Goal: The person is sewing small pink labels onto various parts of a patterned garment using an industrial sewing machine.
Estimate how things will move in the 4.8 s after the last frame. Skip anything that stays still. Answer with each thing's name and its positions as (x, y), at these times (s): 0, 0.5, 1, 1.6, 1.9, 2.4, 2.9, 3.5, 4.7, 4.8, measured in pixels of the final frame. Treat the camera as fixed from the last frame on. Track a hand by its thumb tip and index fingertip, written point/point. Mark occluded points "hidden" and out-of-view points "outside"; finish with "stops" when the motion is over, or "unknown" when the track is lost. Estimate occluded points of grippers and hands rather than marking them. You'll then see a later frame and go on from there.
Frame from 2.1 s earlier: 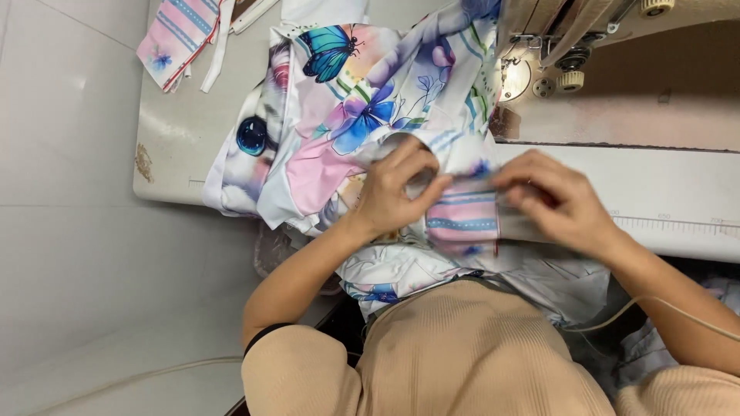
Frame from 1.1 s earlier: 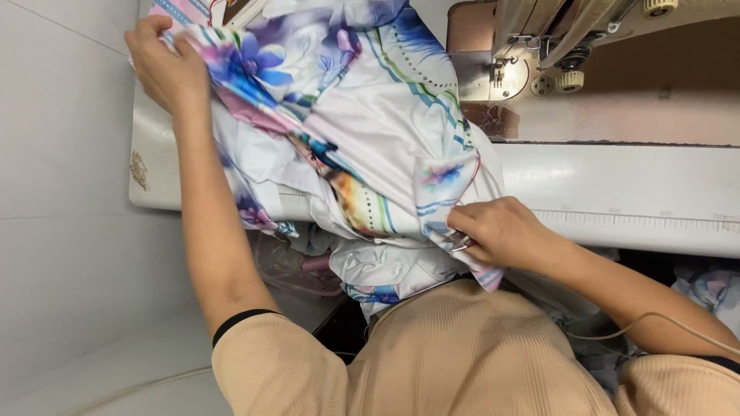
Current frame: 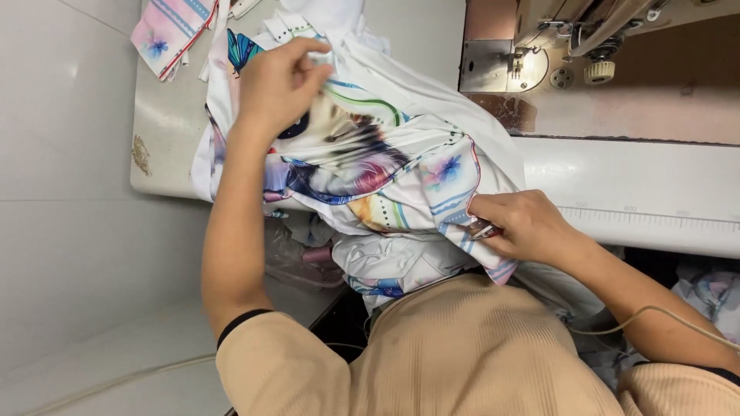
white garment with colorful cat and butterfly print: (353, 133) (357, 131) (367, 109) (404, 148) (391, 146) (371, 129) (370, 139) (364, 124) (339, 130) (338, 134)
pink and blue striped collar piece: (460, 202) (463, 204) (479, 322) (556, 310) (564, 287) (543, 293) (537, 269) (498, 205) (438, 213) (438, 215)
red-handled metal thread snips: (483, 230) (498, 212) (531, 280) (605, 278) (623, 268) (586, 281) (590, 273) (546, 238) (439, 168) (441, 166)
left hand: (327, 72)/(327, 53) (355, 64)/(356, 54) (438, 62)/outside (411, 90)/(424, 43) (279, 172)/(257, 150) (256, 57)/(267, 30) (408, 93)/(405, 47) (464, 200)/(468, 192) (371, 110)/(375, 118) (382, 138)/(381, 132)
right hand: (478, 226)/(489, 224) (471, 199)/(479, 189) (498, 299)/(501, 302) (575, 290)/(575, 297) (590, 278)/(569, 273) (559, 290)/(551, 293) (562, 281)/(550, 271) (499, 242)/(505, 207) (424, 176)/(428, 134) (427, 172)/(428, 132)

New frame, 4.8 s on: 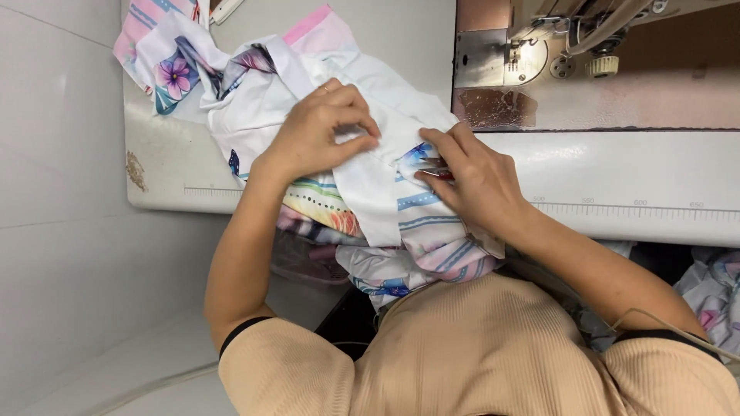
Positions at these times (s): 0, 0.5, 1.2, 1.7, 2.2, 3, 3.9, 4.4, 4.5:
white garment with colorful cat and butterfly print: (326, 144) (328, 148) (336, 147) (387, 145) (382, 135) (385, 138) (364, 130) (357, 121) (356, 121)
pink and blue striped collar piece: (437, 220) (439, 218) (502, 256) (516, 277) (524, 247) (565, 241) (568, 193) (564, 188) (565, 187)
red-handled metal thread snips: (437, 169) (452, 149) (541, 210) (549, 231) (559, 218) (607, 201) (549, 128) stops
left hand: (374, 143)/(372, 137) (380, 155)/(374, 147) (382, 139)/(373, 137) (457, 22)/(448, 23) (504, 148)/(501, 134) (482, 159)/(495, 141) (486, 121)/(501, 86) (485, 114)/(500, 80) (485, 114)/(500, 80)
right hand: (423, 175)/(422, 134) (442, 159)/(449, 145) (512, 212)/(501, 205) (502, 243)/(497, 240) (530, 218)/(565, 227) (568, 212)/(570, 198) (546, 119)/(519, 85) stops

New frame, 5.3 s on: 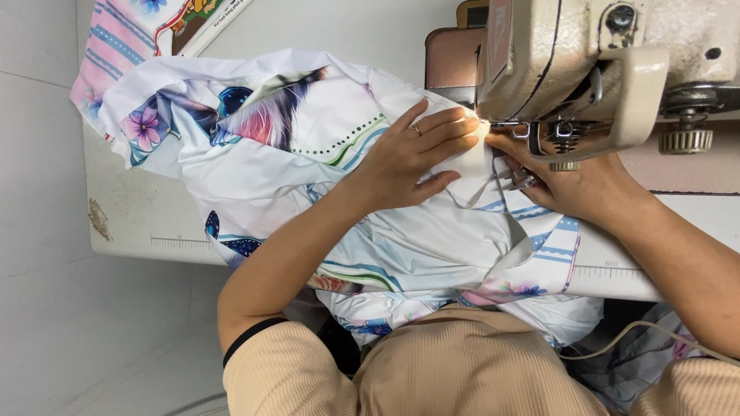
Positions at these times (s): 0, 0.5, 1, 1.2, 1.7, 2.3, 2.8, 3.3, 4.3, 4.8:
pink and blue striped collar piece: (543, 245) (546, 245) (548, 243) (548, 243) (546, 240) (536, 256) (462, 240) (464, 234) (470, 234) (474, 231)
red-handled metal thread snips: (525, 179) (531, 180) (541, 173) (536, 173) (571, 166) (559, 196) (509, 267) (517, 257) (533, 210) (531, 192)
left hand: (460, 171)/(475, 140) (460, 168)/(476, 140) (459, 165)/(480, 133) (459, 165)/(479, 135) (490, 194)/(488, 187) (497, 214)/(498, 190) (436, 170)/(452, 149) (465, 151)/(468, 139) (484, 158)/(494, 160) (466, 136)/(478, 137)
right hand: (523, 170)/(492, 135) (536, 173)/(494, 135) (523, 158)/(507, 129) (531, 166)/(498, 133) (534, 174)/(535, 149) (515, 226)/(509, 163) (487, 287)/(505, 281) (498, 271)/(524, 272) (527, 217)/(512, 206) (531, 188)/(520, 175)

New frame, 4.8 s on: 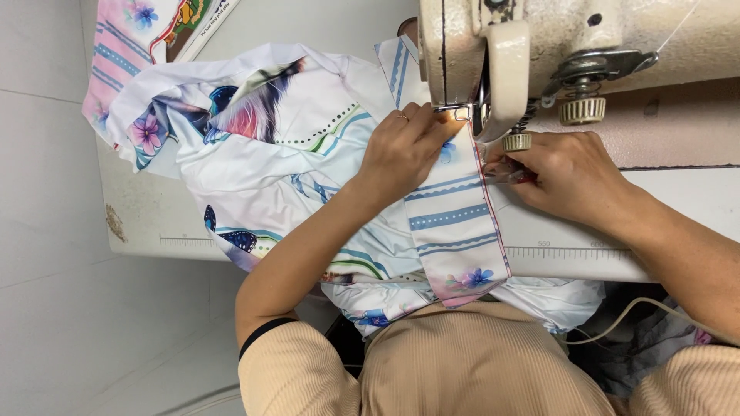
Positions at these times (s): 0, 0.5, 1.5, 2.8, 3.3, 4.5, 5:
white garment with colorful cat and butterfly print: (314, 168) (314, 168) (314, 168) (311, 170) (310, 172) (294, 166) (291, 158)
pink and blue striped collar piece: (451, 217) (449, 217) (449, 216) (449, 218) (453, 217) (441, 207) (434, 193)
red-handled metal thread snips: (512, 176) (495, 176) (495, 182) (490, 182) (493, 181) (496, 178) (502, 169)
left hand: (439, 123)/(451, 123) (434, 127)/(450, 122) (434, 128)/(454, 127) (406, 72)/(386, 54) (461, 182)/(461, 151) (448, 153)/(461, 140) (434, 140)/(432, 143)
right hand: (512, 172)/(500, 159) (497, 170)/(468, 139) (501, 179)/(469, 147) (492, 184)/(463, 140) (494, 179)/(473, 142) (495, 182)/(465, 137) (510, 159)/(485, 128)

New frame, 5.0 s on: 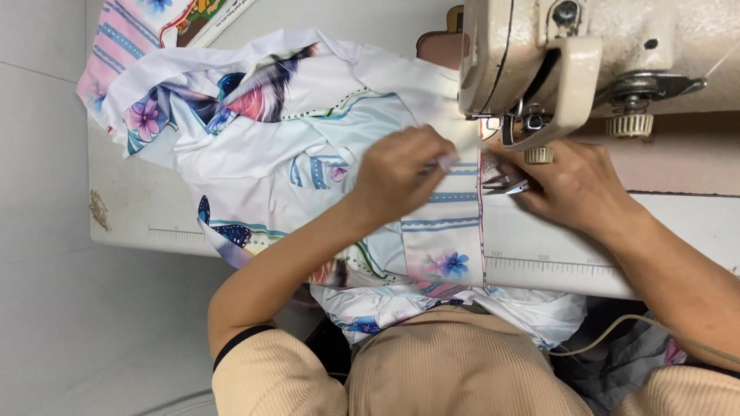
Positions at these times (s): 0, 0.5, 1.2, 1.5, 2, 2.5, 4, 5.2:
white garment with colorful cat and butterfly print: (306, 156) (320, 159) (321, 162) (323, 162) (329, 159) (331, 161) (331, 158) (326, 169)
pink and blue striped collar piece: (442, 202) (439, 201) (442, 207) (430, 212) (438, 208) (422, 211) (441, 207) (438, 209)
red-handled metal thread snips: (506, 185) (502, 213) (491, 248) (497, 238) (495, 243) (499, 234) (508, 214) (503, 216)
left hand: (450, 150)/(446, 153) (382, 153)/(385, 119) (399, 219)/(430, 215) (390, 205)/(405, 196) (440, 208)/(451, 203) (416, 186)/(432, 174) (449, 224)/(470, 217) (436, 213)/(458, 208)
right hand: (513, 176)/(493, 145) (519, 210)/(481, 179) (496, 252)/(489, 237) (505, 239)/(465, 205) (495, 237)/(466, 213) (504, 236)/(471, 194) (514, 213)/(483, 180) (513, 219)/(477, 188)

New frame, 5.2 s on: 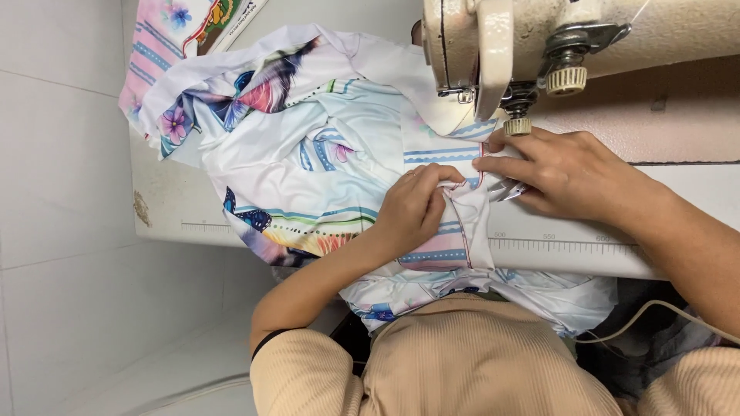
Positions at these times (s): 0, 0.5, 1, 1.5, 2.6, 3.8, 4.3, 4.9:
white garment with colorful cat and butterfly print: (324, 148) (327, 146) (331, 145) (330, 142) (326, 142) (319, 136) (307, 127) (311, 131)
pink and blue striped collar piece: (439, 185) (437, 185) (436, 182) (438, 182) (445, 184) (443, 182) (439, 174) (433, 169)
red-handled metal thread snips: (509, 190) (515, 188) (514, 192) (509, 188) (516, 192) (516, 184) (510, 157) (506, 158)
left hand: (437, 188)/(458, 181) (450, 189)/(458, 180) (455, 181)/(461, 177) (462, 180)/(464, 175) (472, 150)/(456, 118) (463, 151)/(462, 151) (468, 151)/(467, 138) (445, 160)/(445, 168)
right hand: (520, 192)/(480, 161) (522, 190)/(481, 158) (520, 198)/(479, 166) (521, 184)/(485, 162) (523, 196)/(482, 165) (517, 184)/(492, 158) (508, 155)/(482, 119) (505, 152)/(487, 121)

